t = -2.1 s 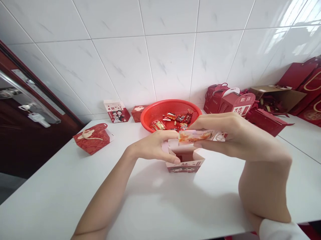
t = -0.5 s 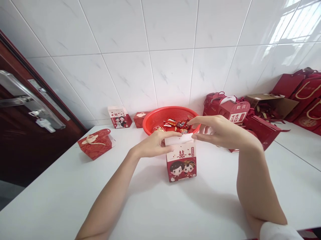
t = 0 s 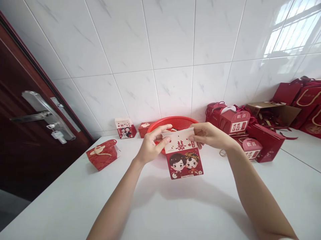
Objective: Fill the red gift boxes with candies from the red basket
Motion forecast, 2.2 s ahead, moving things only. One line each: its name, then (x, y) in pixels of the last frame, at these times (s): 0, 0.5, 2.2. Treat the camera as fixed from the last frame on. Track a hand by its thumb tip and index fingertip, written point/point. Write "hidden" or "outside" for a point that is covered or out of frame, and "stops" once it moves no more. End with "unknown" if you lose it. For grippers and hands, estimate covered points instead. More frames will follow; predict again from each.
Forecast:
red and cream gift box with cartoon couple: (184, 156) (181, 156) (301, 167)
left hand: (171, 138)/(172, 126) (173, 139)/(171, 128) (177, 143)/(177, 144)
right hand: (188, 139)/(194, 140) (191, 128)/(190, 138) outside

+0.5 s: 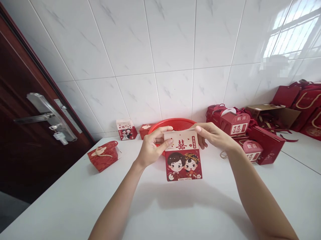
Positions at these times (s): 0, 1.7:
red and cream gift box with cartoon couple: (183, 157) (302, 170)
left hand: (174, 140)/(173, 130) (178, 145)/(178, 146)
right hand: (192, 130)/(191, 139) outside

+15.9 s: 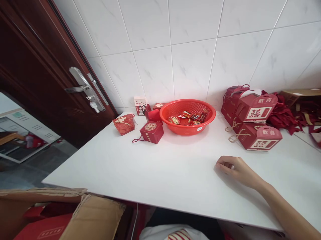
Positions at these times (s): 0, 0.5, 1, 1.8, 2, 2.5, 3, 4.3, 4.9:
red gift box with gold emblem and white interior: hidden hidden (151, 146) (156, 148) (170, 150) (179, 153) (175, 158) (177, 164) (175, 174)
red gift box with twine handle and white flap: hidden hidden (120, 131) (132, 135) (130, 136) (127, 133) stops
right hand: (216, 164)/(218, 171) (215, 165)/(218, 172) (208, 165)/(211, 172) (162, 159)/(160, 129) (182, 163)/(177, 133) (187, 167)/(184, 140) (179, 152)/(174, 142) (188, 163)/(182, 147) (187, 169)/(178, 148)

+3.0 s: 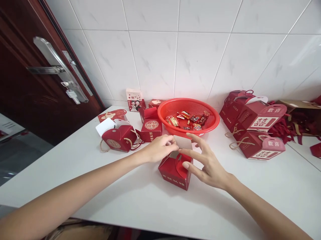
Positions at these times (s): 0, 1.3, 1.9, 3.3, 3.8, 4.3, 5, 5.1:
red gift box with gold emblem and white interior: (176, 169) (176, 173) (175, 187) (178, 159) stops
left hand: (179, 145)/(175, 150) (173, 154)/(176, 149) (161, 205)/(174, 155) (174, 133)/(173, 126) (184, 134)/(191, 128) (181, 128)/(184, 124) (192, 114)/(195, 112) (190, 115)/(192, 114)
right hand: (184, 164)/(178, 151) (194, 177)/(185, 155) (193, 185)/(180, 156) (200, 114)/(198, 115) (197, 108)/(195, 109) (196, 111)/(195, 111) (195, 114)/(194, 110) (195, 114)/(195, 111)

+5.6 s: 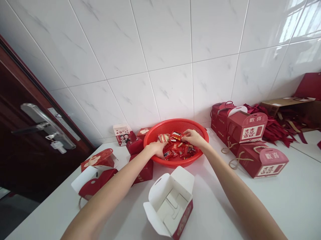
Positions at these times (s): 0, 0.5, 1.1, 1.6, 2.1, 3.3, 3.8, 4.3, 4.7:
red and white wrapped candies: (181, 137) (179, 136) (180, 137) (180, 136) (180, 137) (190, 125) (191, 124) (194, 122) (195, 123)
left hand: (164, 162)/(168, 144) (165, 151)/(168, 136) (169, 154)/(174, 145) (177, 151)/(180, 146) (189, 156)/(186, 157) (187, 160)/(195, 153) (187, 158)/(188, 145) (181, 146)/(182, 135) (188, 154)/(192, 151)
right hand: (181, 139)/(182, 136) (181, 138)/(181, 136) (181, 139)/(180, 138) (181, 140)/(181, 139) (181, 138)/(181, 137) (186, 127)/(190, 129) (188, 124)/(189, 125) (190, 122)/(191, 124) (193, 124)/(193, 123)

